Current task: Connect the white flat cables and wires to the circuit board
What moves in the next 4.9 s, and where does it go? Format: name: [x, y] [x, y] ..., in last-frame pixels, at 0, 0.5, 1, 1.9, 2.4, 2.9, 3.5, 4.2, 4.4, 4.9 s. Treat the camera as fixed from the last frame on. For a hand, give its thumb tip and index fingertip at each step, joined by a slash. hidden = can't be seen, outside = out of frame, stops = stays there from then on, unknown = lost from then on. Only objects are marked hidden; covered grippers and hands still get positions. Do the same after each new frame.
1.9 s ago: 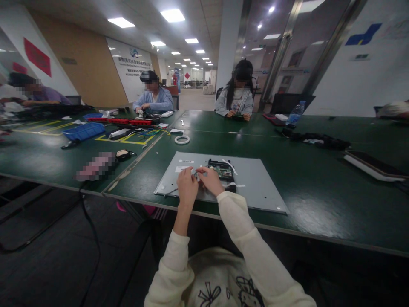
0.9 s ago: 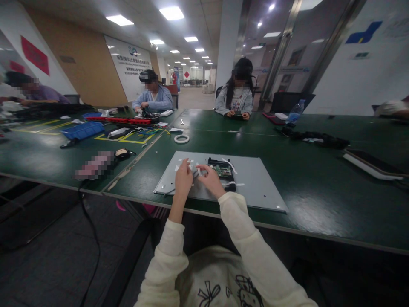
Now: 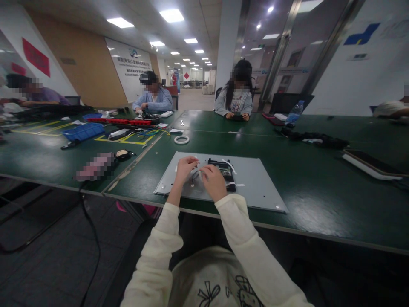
gray metal display panel: [220, 182] [220, 182] [220, 182] [220, 182] [220, 182] [220, 182] [220, 182] [224, 176] [229, 172] [250, 169]
circuit board in black frame with wires: [222, 171] [222, 171] [222, 171] [222, 171] [222, 171] [222, 171] [222, 171] [222, 167] [225, 164] [244, 160]
white tape strip: [199, 171] [201, 170] [201, 170] [200, 171] [200, 170] [200, 170] [200, 170] [202, 163] [206, 159] [227, 154]
white tape strip: [231, 166] [231, 166] [231, 166] [231, 166] [231, 166] [231, 166] [231, 166] [233, 163] [237, 161] [257, 160]
white tape strip: [235, 184] [235, 184] [235, 184] [235, 184] [235, 184] [235, 184] [235, 184] [235, 181] [237, 178] [253, 174]
left hand: [198, 163]/[199, 161] [199, 168]/[202, 165] [200, 168]/[203, 159] [200, 161]/[200, 155] [200, 162]/[202, 154] [200, 163]/[201, 156] [193, 156]/[190, 145] [190, 152]/[189, 147] [191, 153]/[191, 148] [195, 157]/[196, 152]
right hand: [204, 174]/[199, 171] [204, 178]/[200, 176] [196, 186]/[196, 182] [197, 189]/[196, 188] [199, 187]/[196, 176] [197, 192]/[196, 183] [195, 199]/[193, 181] [194, 189]/[195, 175] [197, 180]/[199, 168] [213, 166]/[218, 158]

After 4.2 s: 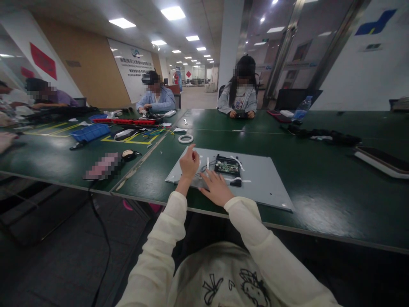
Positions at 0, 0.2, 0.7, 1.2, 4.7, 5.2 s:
gray metal display panel: [230, 175] [235, 171] [256, 168] [296, 174] [338, 179] [338, 179]
circuit board in black frame with wires: [228, 166] [231, 163] [250, 159] [289, 165] hidden [322, 148]
white tape strip: [208, 163] [212, 158] [232, 153] [268, 155] hidden hidden
white tape strip: [238, 162] [243, 160] [264, 159] [307, 169] hidden hidden
white tape strip: [241, 180] [243, 177] [259, 173] [294, 180] hidden [297, 156]
left hand: [195, 152]/[194, 146] [197, 153]/[196, 147] [200, 156]/[201, 152] [201, 157]/[202, 153] [205, 161]/[206, 160] [205, 162]/[206, 161]
right hand: [201, 188]/[200, 174] [203, 180]/[205, 168] [218, 165]/[223, 157] [248, 159]/[256, 156] unknown

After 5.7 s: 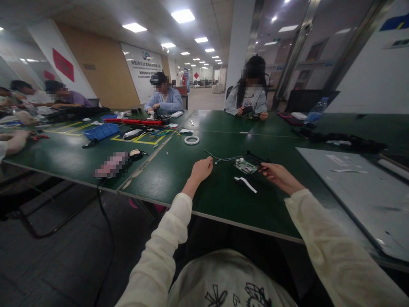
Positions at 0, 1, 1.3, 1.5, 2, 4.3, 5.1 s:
circuit board in black frame with wires: [247, 165] [234, 163] [232, 167] [231, 168] [228, 170] stops
white tape strip: [247, 183] [229, 181] [225, 181] [224, 183] [216, 181] hidden [215, 181]
left hand: [212, 163]/[212, 163] [222, 165]/[223, 166] [220, 168]/[221, 166] [220, 170]/[221, 167] [217, 168]/[219, 167] [217, 166]/[219, 165] [215, 162]/[217, 165]
right hand: [261, 165]/[260, 167] [247, 164]/[246, 166] [245, 168]/[243, 170] [244, 170]/[242, 171] [241, 172]/[239, 177] unknown

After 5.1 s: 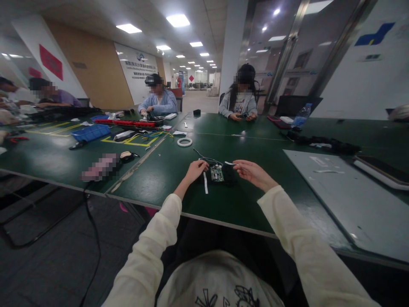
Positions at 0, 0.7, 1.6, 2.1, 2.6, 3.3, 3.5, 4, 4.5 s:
white tape strip: [327, 171] [327, 171] [327, 171] [327, 171] [273, 165] [214, 157] [214, 157] [201, 155] [198, 155]
white tape strip: [230, 164] [212, 165] [208, 153] [202, 157] [202, 156] [208, 155] [208, 155] [198, 156] [194, 155]
left hand: [206, 164]/[209, 166] [208, 163]/[208, 163] [211, 148]/[219, 151] [204, 153]/[210, 155] [205, 153]/[211, 154] [213, 153]/[220, 156] [215, 155]/[221, 157] [202, 153]/[205, 153] [200, 153]/[203, 152]
right hand: [238, 166]/[234, 162] [216, 168]/[214, 166] [249, 154]/[244, 152] unknown

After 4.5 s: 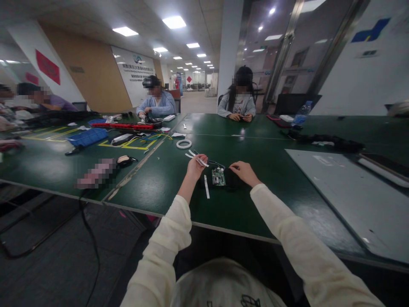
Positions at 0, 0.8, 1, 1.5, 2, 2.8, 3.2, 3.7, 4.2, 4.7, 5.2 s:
circuit board in black frame with wires: [220, 177] [225, 170] [226, 168] [224, 174] stops
white tape strip: [194, 159] [189, 161] [189, 161] [189, 162] [189, 162] [189, 162] [189, 162] [202, 161] [201, 161] [194, 162] [195, 162]
white tape strip: [206, 187] [206, 187] [206, 187] [206, 187] [206, 187] [207, 188] [208, 184] [211, 165] [210, 164] [201, 162] [202, 163]
left hand: [200, 156]/[203, 155] [195, 159]/[196, 158] [195, 159]/[197, 158] [194, 159]/[196, 158] [193, 159]/[196, 158] [195, 159]/[196, 159] [195, 159]/[197, 159] [206, 156]/[210, 163] [209, 159]/[211, 162] [201, 158]/[202, 159] [203, 159]/[204, 159]
right hand: [231, 169]/[229, 169] [241, 163]/[239, 164] [242, 162]/[240, 164] [239, 167]/[237, 168] [250, 166]/[248, 165] [206, 186]/[202, 179] [206, 179]/[205, 178] [213, 165]/[209, 163] [214, 167]/[217, 151] [232, 165]/[231, 157] [241, 168]/[240, 167]

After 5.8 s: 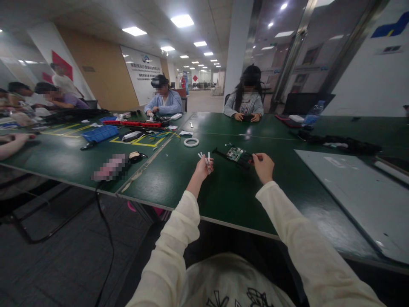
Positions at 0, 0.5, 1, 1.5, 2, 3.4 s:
gray metal display panel: [358, 193] [358, 193] [358, 192] [358, 198] [329, 200] [276, 193]
circuit board in black frame with wires: [236, 155] [225, 159] [218, 158] [222, 159] stops
left hand: [205, 155]/[212, 159] [217, 156]/[219, 162] [210, 155]/[212, 159] stops
right hand: [254, 155]/[254, 156] [242, 157]/[243, 158] [314, 172]/[318, 172] [310, 181]/[310, 174] [279, 182]/[278, 174] [255, 213]/[241, 214]

